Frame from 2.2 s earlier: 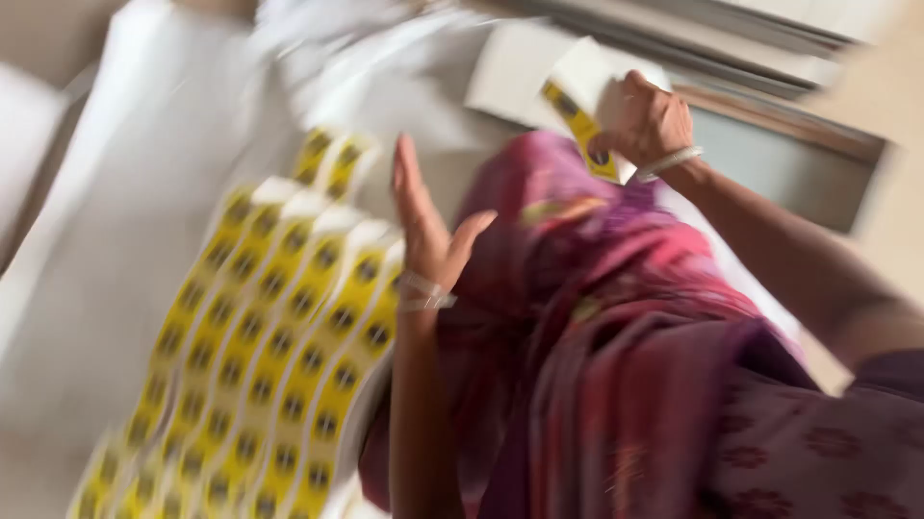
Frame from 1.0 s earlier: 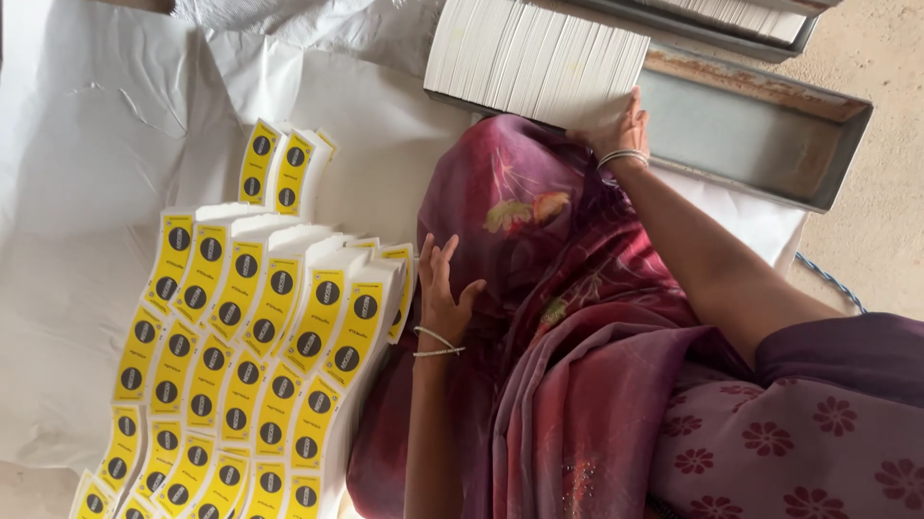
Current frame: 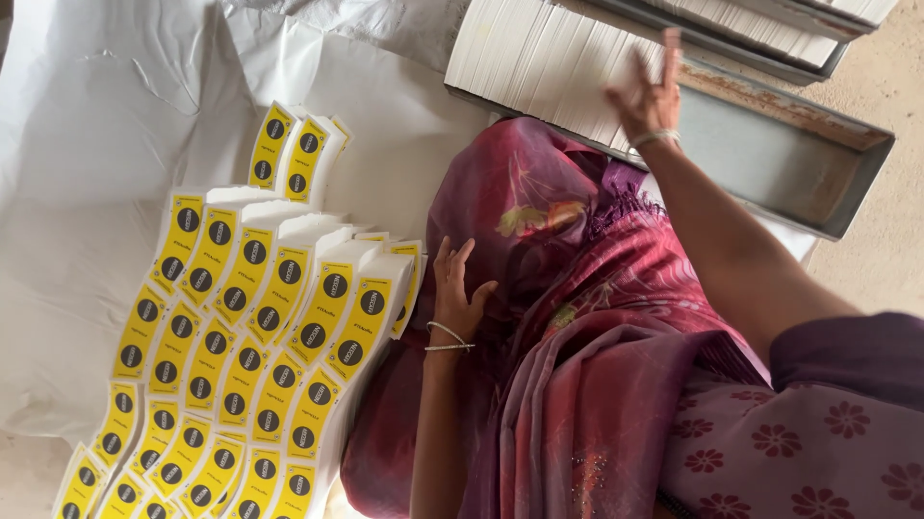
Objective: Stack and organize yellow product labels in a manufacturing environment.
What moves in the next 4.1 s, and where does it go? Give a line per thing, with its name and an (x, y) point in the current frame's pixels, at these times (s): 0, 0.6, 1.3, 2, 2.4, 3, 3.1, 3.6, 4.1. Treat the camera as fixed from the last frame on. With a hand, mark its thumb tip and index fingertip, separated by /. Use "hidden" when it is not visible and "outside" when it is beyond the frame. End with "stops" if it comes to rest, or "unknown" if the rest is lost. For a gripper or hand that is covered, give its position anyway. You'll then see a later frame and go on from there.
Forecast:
stack of yellow labels: (309, 160) (309, 160) (282, 231) (340, 234) (329, 199) (300, 198) (300, 198) (300, 198) (328, 163)
left hand: (498, 281)/(468, 240) (476, 300)/(462, 270) (285, 222)/(261, 185) unknown
right hand: (599, 85)/(648, 36) (627, 77)/(651, 57) (305, 212)/(305, 182) (378, 202)/(380, 188) (388, 175)/(403, 152) (319, 180)/(334, 165) (312, 189)/(321, 166) (308, 244)/(315, 221) (353, 123)/(367, 100)

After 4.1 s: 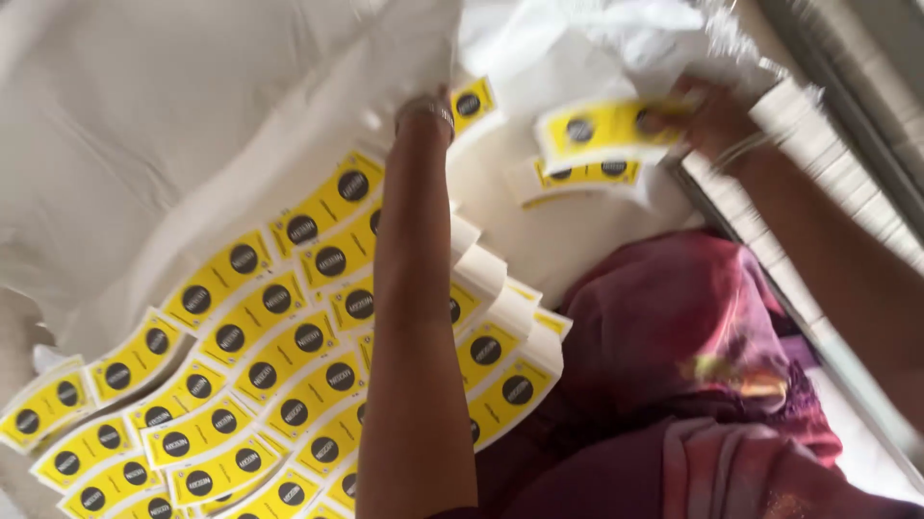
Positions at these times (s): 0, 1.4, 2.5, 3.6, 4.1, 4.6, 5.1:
stack of yellow labels: (603, 144) (552, 219) (494, 187) (346, 348) (344, 336) (315, 363) (268, 420)
left hand: (448, 138)/(444, 90) (530, 104)/(510, 65) (284, 491)/(292, 459) (387, 332)/(292, 288) (376, 332)/(283, 308) (273, 361)/(255, 324) (341, 351)/(233, 340)
right hand: (647, 124)/(668, 111) (567, 242)/(542, 182) (528, 224)/(482, 175) (394, 327)/(332, 268) (367, 244)/(354, 189) (390, 321)/(324, 273) (333, 368)/(237, 358)

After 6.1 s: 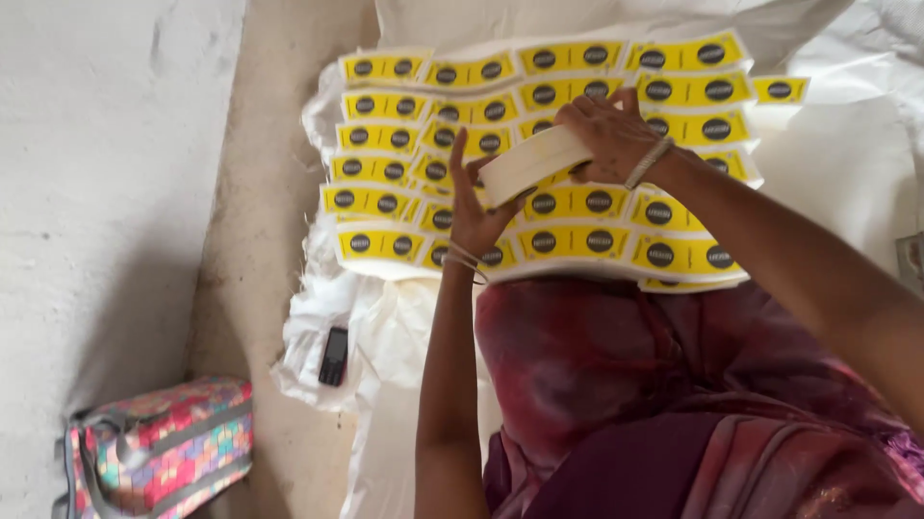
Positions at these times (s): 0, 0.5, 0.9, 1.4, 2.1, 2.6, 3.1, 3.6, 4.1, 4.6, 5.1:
stack of yellow labels: (534, 163) (535, 162) (534, 158) (559, 169) (557, 173) (545, 172) (530, 180) (570, 178) (918, 431) (858, 452) (873, 458)
left hand: (524, 203)/(461, 133) (542, 194)/(471, 135) (559, 200)/(483, 127) (547, 212)/(515, 148) (549, 214)/(516, 151) (545, 201)/(462, 138) (482, 195)/(435, 171) (570, 204)/(497, 125) outside (766, 449)/(788, 471) (783, 452)/(793, 458)
right hand: (575, 188)/(557, 127) (574, 187)/(554, 127) (550, 193)/(514, 131) (577, 189)/(568, 120) (600, 123)/(589, 88) (571, 198)/(573, 142) (566, 205)/(558, 150) (596, 206)/(601, 145) (898, 448)/outside (884, 456)/(874, 483) (811, 426)/(911, 483)

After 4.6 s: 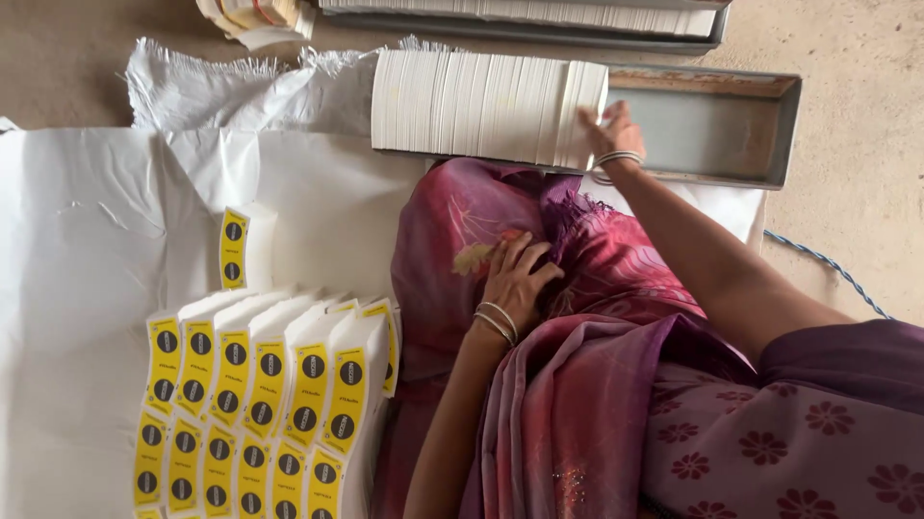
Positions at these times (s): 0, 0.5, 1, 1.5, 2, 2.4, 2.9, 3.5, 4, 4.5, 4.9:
stack of yellow labels: (243, 249) (243, 249) (243, 249) (243, 249) (243, 249) (243, 249) (243, 249) (243, 249) (243, 249) (243, 249) (214, 287)
left hand: (535, 287)/(556, 272) (538, 274)/(542, 269) (540, 275)/(539, 269) (541, 276)/(542, 271) (543, 280)/(545, 273) (542, 282)/(545, 276) (544, 282)/(546, 275) (544, 284)/(544, 277) (546, 287)/(546, 281) (363, 361)/(357, 349) (116, 385)/(125, 371)
right hand: (577, 115)/(610, 116) (548, 172)/(605, 94) (549, 105)/(622, 71) (572, 92)/(617, 82) (567, 162)/(618, 84) (565, 174)/(602, 91) (543, 168)/(543, 99) (540, 167)/(536, 110) (593, 109)/(622, 104) (574, 89)/(583, 68) (239, 248)/(251, 231)

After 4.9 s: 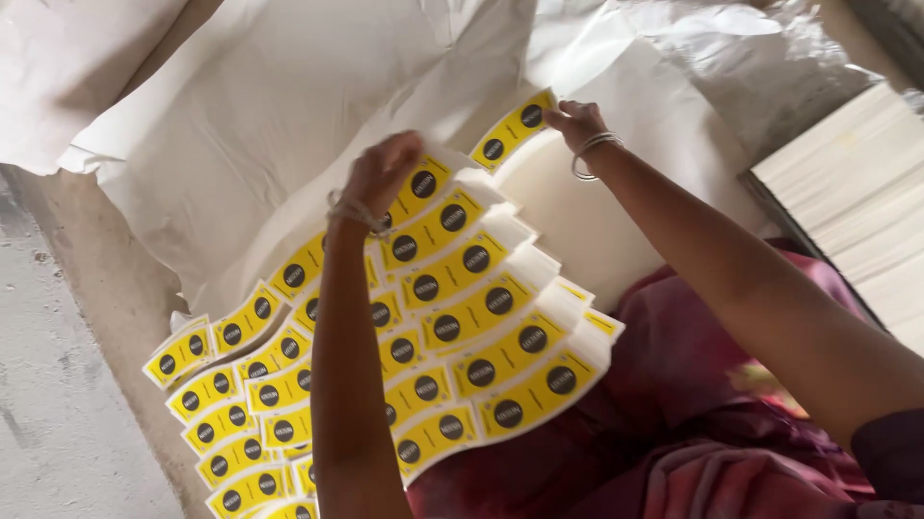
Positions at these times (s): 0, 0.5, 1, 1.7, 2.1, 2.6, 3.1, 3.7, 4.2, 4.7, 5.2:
stack of yellow labels: (514, 133) (507, 123) (494, 113) (617, 140) (606, 180) (606, 180) (606, 180) (629, 200) (615, 223) (637, 197) (640, 194)
left hand: (418, 151)/(415, 140) (461, 130)/(450, 177) (456, 140)/(455, 162) (474, 139)/(464, 166) (472, 144)/(462, 173) (474, 145)/(463, 179) (465, 151)/(458, 181) (637, 176)/(607, 141) (603, 251)/(582, 191) (610, 232)/(596, 158) (640, 215)/(579, 157)
right hand: (545, 114)/(556, 106) (518, 110)/(542, 85) (509, 100)/(523, 85) (647, 124)/(656, 111) (595, 118)/(617, 96) (543, 104)/(560, 93) (589, 26)/(597, 28) (644, 169)/(657, 119) (661, 247)/(630, 184) (659, 229)/(643, 151) (666, 212)/(630, 150)

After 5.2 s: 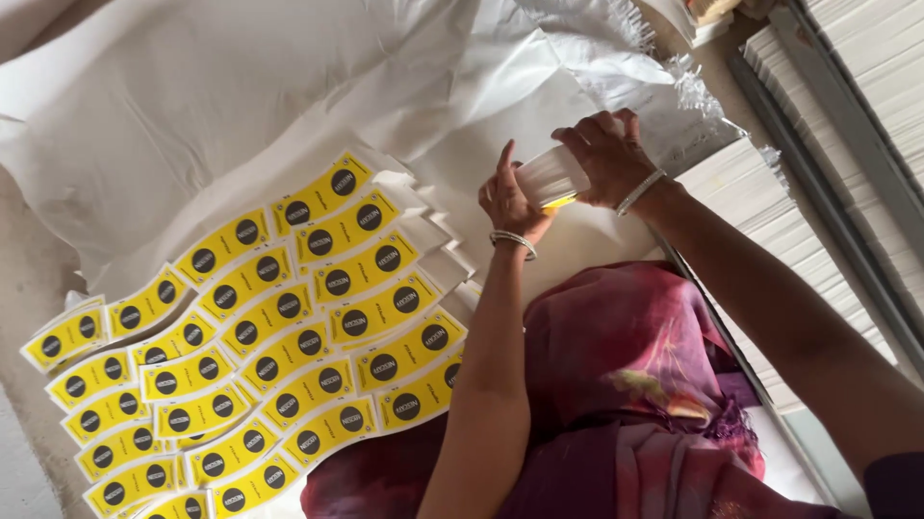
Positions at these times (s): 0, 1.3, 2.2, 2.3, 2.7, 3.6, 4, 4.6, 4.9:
stack of yellow labels: (556, 177) (557, 178) (566, 172) (565, 173) (562, 174) (592, 174) (866, 288) (841, 332) (863, 333)
left hand: (554, 204)/(505, 144) (493, 183)/(507, 168) (573, 192)/(517, 131) (561, 214)/(532, 138) (548, 213)/(532, 133) (565, 219)/(564, 130) (750, 284)/(835, 196) (678, 374)/(694, 381) (682, 366)/(695, 378)
right hand: (575, 202)/(550, 142) (591, 211)/(573, 137) (571, 192)/(553, 138) (579, 193)/(558, 130) (581, 193)/(557, 138) (597, 205)/(603, 144) (759, 321)/(832, 305) (796, 314)/(816, 345) (752, 319)/(841, 332)

